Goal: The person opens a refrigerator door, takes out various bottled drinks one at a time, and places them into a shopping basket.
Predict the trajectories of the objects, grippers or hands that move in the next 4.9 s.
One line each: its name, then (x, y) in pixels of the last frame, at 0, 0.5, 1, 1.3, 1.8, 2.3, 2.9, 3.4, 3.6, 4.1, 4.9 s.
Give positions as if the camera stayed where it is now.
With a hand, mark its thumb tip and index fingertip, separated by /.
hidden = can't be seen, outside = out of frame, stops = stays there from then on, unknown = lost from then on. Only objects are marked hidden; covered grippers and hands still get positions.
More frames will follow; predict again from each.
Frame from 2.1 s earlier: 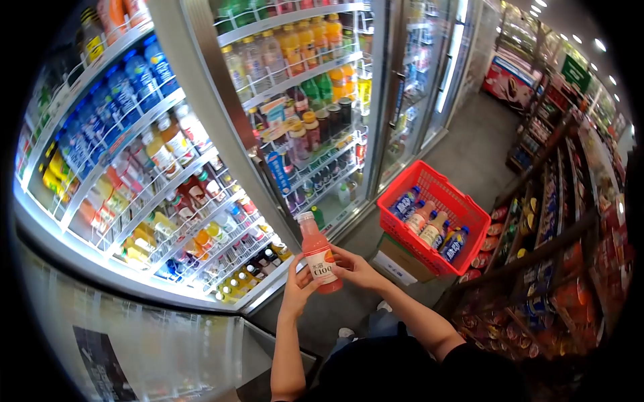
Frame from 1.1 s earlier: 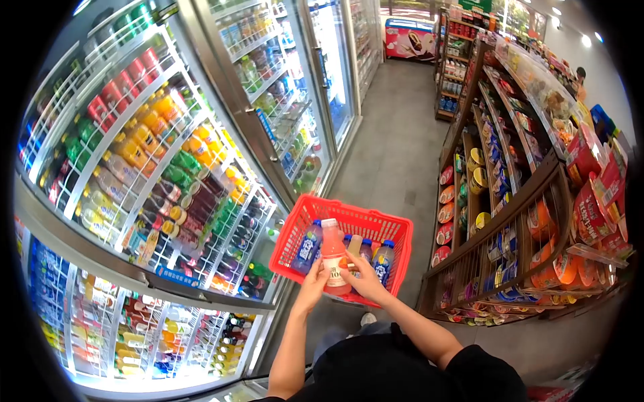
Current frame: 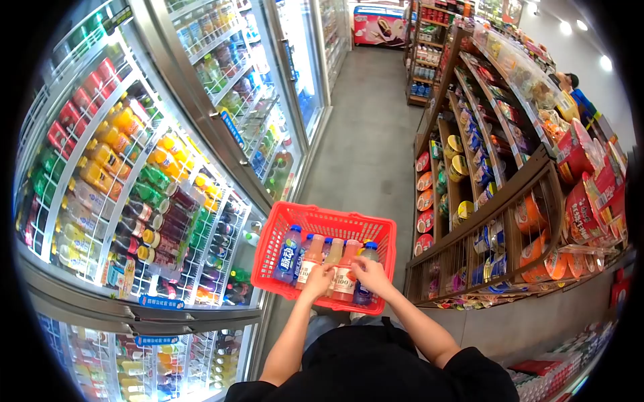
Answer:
left hand: (334, 272)/(334, 266) (244, 288)/(246, 280) (170, 348)/(166, 342) (138, 342)/(139, 338) (126, 328)/(145, 338) (129, 329)/(146, 339) (161, 370)/(179, 377) outside outside outside outside
right hand: (351, 265)/(355, 257) (287, 269)/(277, 267) (192, 317)/(188, 318) (157, 320)/(155, 320) (159, 323)/(157, 323) (164, 340)/(161, 339) (184, 353)/(180, 353) (214, 395)/(210, 397) outside outside outside

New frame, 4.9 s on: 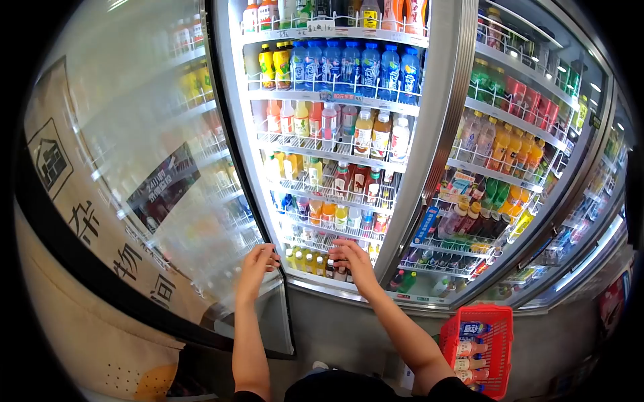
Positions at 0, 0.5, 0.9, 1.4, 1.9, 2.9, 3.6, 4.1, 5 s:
clear bottle with pink label: (329, 125) (329, 125) (329, 125) (329, 125) (329, 125) (329, 123) (324, 121) (316, 143) (360, 203)
left hand: (267, 247)/(273, 247) (283, 202)/(292, 206) (261, 201)/(269, 204) (289, 154)/(296, 156) (307, 134)/(312, 134) (313, 117)/(325, 120) (318, 130)/(314, 114) (312, 150)/(306, 135) (348, 213)/(349, 204)
right hand: (345, 247)/(335, 243) (329, 225)/(321, 222) (312, 197)/(307, 193) (334, 155)/(331, 151) (344, 137)/(342, 136) (331, 135)/(337, 127) (330, 141)/(332, 123) (322, 156)/(326, 139) (358, 219)/(372, 199)

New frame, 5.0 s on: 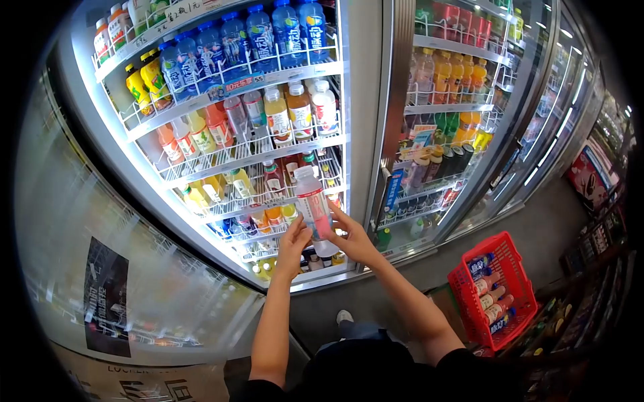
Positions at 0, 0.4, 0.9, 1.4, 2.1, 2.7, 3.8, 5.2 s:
glass refrigerator door: (121, 269) (121, 269) (121, 269) (121, 269) (121, 269) (121, 269) (121, 269) (253, 122)
clear bottle with pink label: (316, 212) (383, 252) (454, 260) (504, 267) (498, 277) (487, 271) stops
left hand: (308, 231)/(302, 215) (373, 269)/(370, 252) (446, 272)/(442, 258) (501, 276)/(498, 263) (497, 286)/(499, 275) (482, 275)/(481, 267) (427, 230)/(427, 224) (368, 173)/(370, 192)
right hand: (325, 235)/(329, 202) (391, 278)/(401, 247) (459, 281)/(472, 256) (505, 281)/(512, 268) (498, 284)/(502, 276) (488, 277)/(487, 275) (466, 232)/(454, 227) (413, 223)/(403, 219)

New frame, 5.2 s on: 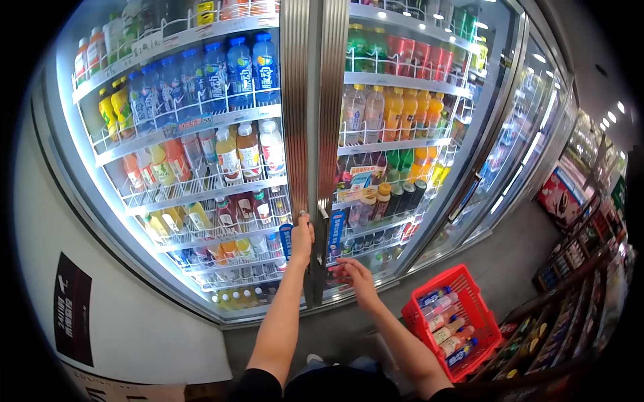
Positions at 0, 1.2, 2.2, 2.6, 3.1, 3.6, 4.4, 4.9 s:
glass refrigerator door: (193, 166) (201, 170) (183, 291) (148, 315) (131, 294) (82, 337) (90, 284) (90, 284)
left hand: (305, 214)/(306, 234) (302, 216)/(311, 233) (302, 351)/(306, 351) (333, 338)/(329, 332) (283, 338)/(268, 331) (221, 381)/(209, 378) (199, 223)/(201, 220) (196, 194)/(203, 189)
right hand: (348, 265)/(338, 260) (371, 259)/(360, 250) (348, 324)/(331, 316) (361, 323)/(345, 313) (350, 321)/(333, 309) (324, 319)/(308, 310) (247, 216)/(241, 210) (235, 180)/(235, 176)

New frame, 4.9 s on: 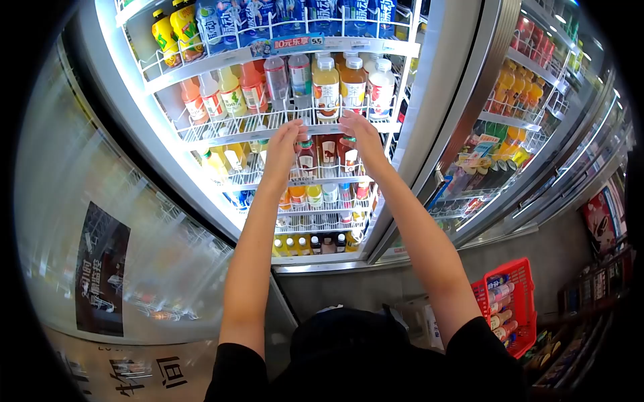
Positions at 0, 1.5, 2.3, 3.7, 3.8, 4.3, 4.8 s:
pale yellow tea bottle: (326, 90) (329, 86) (344, 171) (495, 331) (504, 331) (515, 318) (499, 314)
left hand: (296, 129)/(303, 125) (318, 100)/(312, 79) (334, 181)/(326, 159) (498, 340)/(501, 321) (506, 340)/(509, 323) (521, 319)/(522, 309) (510, 312)/(508, 308)
right hand: (350, 119)/(344, 113) (351, 106)/(343, 87) (348, 194)/(369, 153) (501, 349)/(515, 335) (509, 349)/(523, 336) (521, 327)/(530, 322) (505, 316)/(510, 318)

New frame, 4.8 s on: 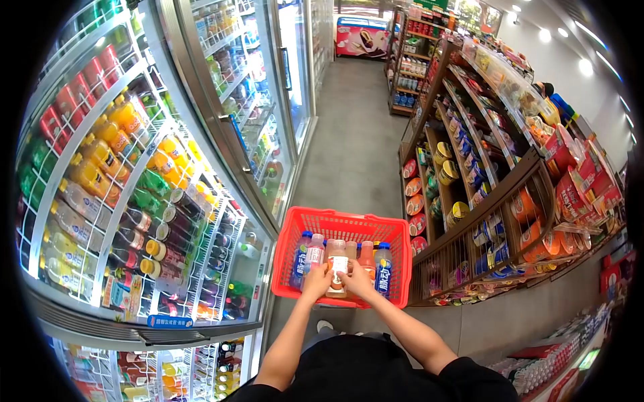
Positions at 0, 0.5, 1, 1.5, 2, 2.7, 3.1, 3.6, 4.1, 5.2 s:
left hand: (333, 271)/(331, 267) (329, 272)/(328, 265) (306, 281)/(304, 273) (261, 361)/(257, 353) (185, 392)/(176, 388) (138, 360)/(159, 363) (139, 358)/(161, 360) (140, 357)/(160, 358) (142, 362)/(160, 361) outside
right hand: (337, 274)/(348, 260) (341, 258)/(348, 247) (333, 276)/(327, 266) (275, 338)/(261, 331) (202, 359)/(194, 354) (175, 358)/(169, 355) (186, 361)/(179, 357) (186, 354)/(179, 352) (195, 357)/(187, 356) outside

